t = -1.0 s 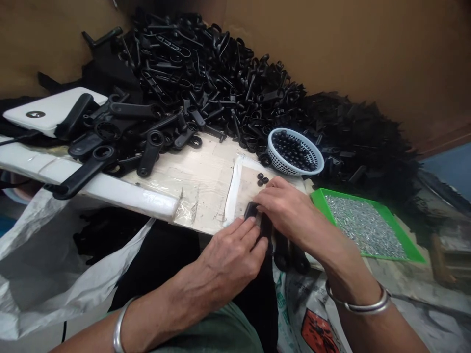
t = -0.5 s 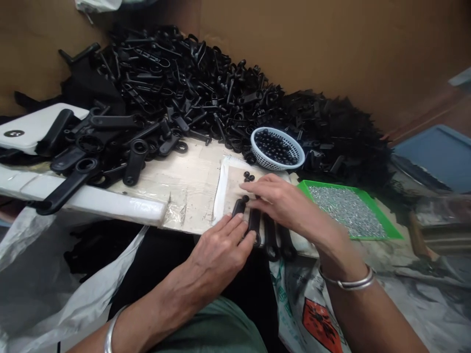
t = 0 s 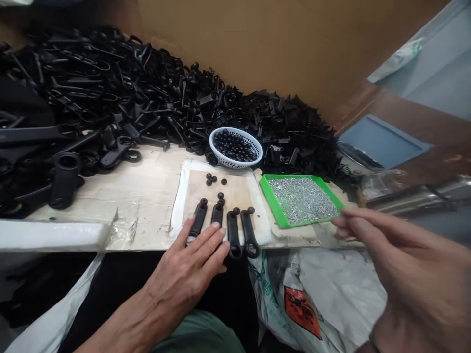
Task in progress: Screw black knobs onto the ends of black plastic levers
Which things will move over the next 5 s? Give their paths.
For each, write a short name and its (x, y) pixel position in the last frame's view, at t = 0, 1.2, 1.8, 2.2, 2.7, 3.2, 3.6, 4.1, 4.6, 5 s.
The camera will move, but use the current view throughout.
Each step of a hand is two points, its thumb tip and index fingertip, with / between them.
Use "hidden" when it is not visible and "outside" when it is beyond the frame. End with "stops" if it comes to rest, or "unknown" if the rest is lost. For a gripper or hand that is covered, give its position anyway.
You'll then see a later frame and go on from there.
handful of small silver screws: hidden (299, 207) (229, 238) (230, 238) (230, 245) (225, 262) (223, 261) (220, 257) (220, 259) (216, 256)
left hand: (223, 258)/(228, 245) (243, 222)/(259, 226) (219, 210)/(239, 216) (217, 209)/(239, 214) (221, 220)/(240, 223) (230, 254)/(236, 242) (228, 246)/(237, 240) (222, 241)/(234, 237) (222, 241)/(234, 236) (218, 238)/(230, 235)
right hand: (339, 214)/(334, 204) (294, 201)/(291, 200) (255, 231)/(245, 229) (241, 247)/(233, 246) (246, 258)/(234, 257) (262, 212)/(260, 206) (256, 208)/(253, 207) (263, 221)/(259, 222) (264, 225)/(263, 227) (250, 213)/(245, 213)

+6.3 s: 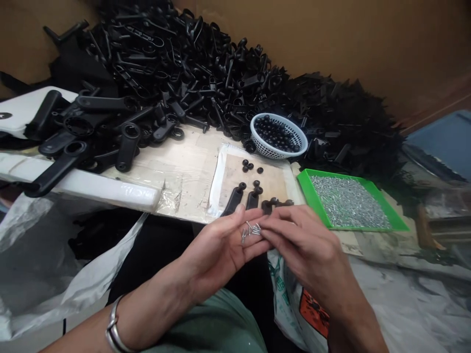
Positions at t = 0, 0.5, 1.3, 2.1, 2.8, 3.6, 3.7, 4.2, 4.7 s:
handful of small silver screws: (251, 231) (247, 240) (249, 237) (243, 236) (241, 235) (239, 233) (238, 233) (235, 232) (239, 234)
left hand: (245, 207)/(262, 212) (246, 212)/(264, 219) (245, 209)/(264, 216) (241, 211)/(259, 215) (238, 210)/(256, 215) (231, 201)/(257, 211) (231, 200)/(257, 213) (228, 197)/(252, 209) (233, 202)/(254, 212)
right hand: (270, 233)/(259, 227) (269, 241)/(254, 234) (277, 230)/(275, 228) (273, 185)/(262, 185) (268, 189)/(267, 196) (257, 228)/(245, 226) (257, 228)/(245, 228) (255, 227)/(245, 229) (258, 186)/(258, 188)

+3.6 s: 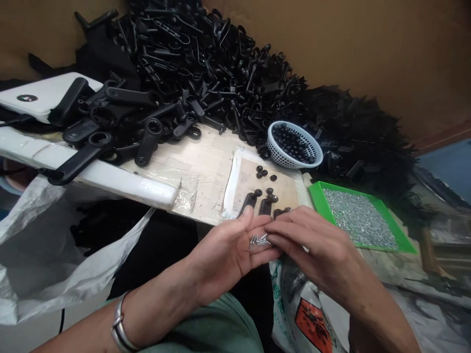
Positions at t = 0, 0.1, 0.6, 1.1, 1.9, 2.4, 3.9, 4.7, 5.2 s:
handful of small silver screws: (258, 240) (258, 241) (255, 239) (257, 241) (253, 242) (278, 232) hidden hidden hidden
black plastic lever: (295, 237) (295, 237) (295, 237) (295, 237) (295, 237) (295, 237) (298, 218) (293, 225) (293, 225)
left hand: (252, 207)/(278, 219) (252, 206)/(279, 222) (250, 202)/(274, 218) (254, 208)/(271, 220) (251, 210)/(271, 221) (288, 212)/(291, 212) (298, 262)/(322, 251) (292, 272)/(312, 258) (291, 271)/(310, 256)
right hand: (277, 237)/(265, 234) (276, 237)/(265, 235) (274, 236)/(264, 237) (279, 194)/(278, 196) (275, 196)/(268, 201) (365, 260)/(359, 252) unknown

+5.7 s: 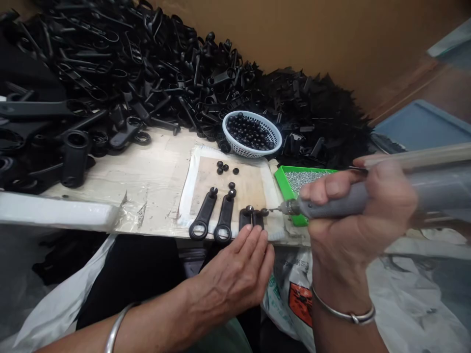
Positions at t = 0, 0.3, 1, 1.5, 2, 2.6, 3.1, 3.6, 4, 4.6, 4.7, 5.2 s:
grey electric screwdriver: (379, 192) (371, 191) (377, 204) (367, 199) (365, 200) (353, 193) (361, 175) (354, 184) (341, 176) (330, 175) (325, 173) (322, 174)
right hand: (373, 159)/(363, 170) (351, 163)/(347, 175) (385, 167)/(367, 182) (362, 167)/(352, 176) (358, 169)/(349, 184) (325, 169)/(327, 196) (309, 164)/(314, 165) (341, 157)/(335, 194) (302, 161)/(305, 178) (294, 162)/(301, 183) (291, 162)/(302, 164) (292, 166)/(295, 176)

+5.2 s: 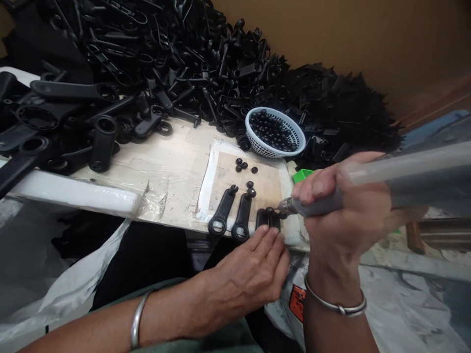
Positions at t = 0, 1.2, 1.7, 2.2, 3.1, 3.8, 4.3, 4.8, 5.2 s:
grey electric screwdriver: (375, 185) (468, 187) outside outside (409, 184) (383, 162) (368, 173) (367, 178) (366, 178)
black plastic lever: (222, 211) (222, 211) (222, 211) (229, 202) (229, 216) stops
black plastic lever: (242, 217) (242, 217) (242, 217) (245, 203) (244, 214) stops
black plastic lever: (262, 218) (261, 217) (261, 227) (261, 238) stops
black plastic lever: (274, 221) (275, 221) (275, 230) (276, 240) stops
small round black knob: (234, 188) (234, 188) (234, 188) (236, 192) (237, 207) stops
left hand: (274, 268)/(289, 249) (274, 261)/(284, 247) (279, 271)/(290, 244) (237, 235)/(252, 223) (234, 253)/(254, 239) (236, 253)/(253, 238) stops
right hand: (337, 173)/(340, 184) (350, 178)/(373, 159) (448, 244)/outside (451, 258)/outside (348, 165)/(367, 153) (306, 153)/(330, 141) (312, 157)/(337, 146) (311, 168)/(337, 158) (318, 164)/(348, 152)

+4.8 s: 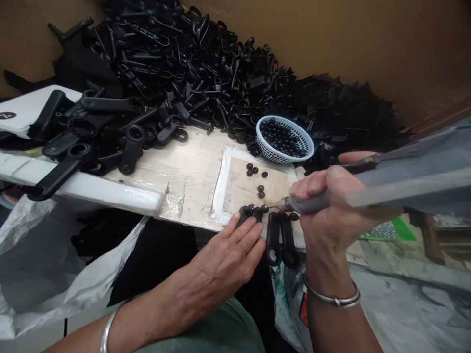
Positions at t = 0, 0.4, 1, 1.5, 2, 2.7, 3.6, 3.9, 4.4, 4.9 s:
grey electric screwdriver: (379, 179) (377, 179) (372, 178) (359, 162) (387, 154) (377, 187) (344, 171) (341, 160) (440, 194) outside
black plastic lever: (244, 215) (244, 215) (244, 214) (244, 214) (243, 215) (243, 216) (243, 215) (243, 215) (243, 214) (240, 242)
black plastic lever: (257, 215) (257, 214) (257, 214) (257, 215) (258, 216) (257, 216) (257, 216) (258, 216) (259, 213) (262, 238)
left hand: (250, 253)/(266, 239) (253, 252)/(267, 239) (252, 254)/(267, 238) (249, 256)/(266, 239) (252, 250)/(268, 237) (254, 250)/(268, 236) (252, 253)/(267, 235) (252, 254)/(267, 234) (249, 246)/(266, 235) (269, 220)/(276, 196)
right hand: (324, 171)/(349, 162) (332, 167)/(360, 156) (326, 161)/(348, 158) (305, 165)/(313, 176) (307, 165)/(320, 161) (318, 168)/(341, 157) (288, 164)/(298, 174) (272, 162)/(287, 174) (374, 161)/(422, 142) (470, 274)/outside

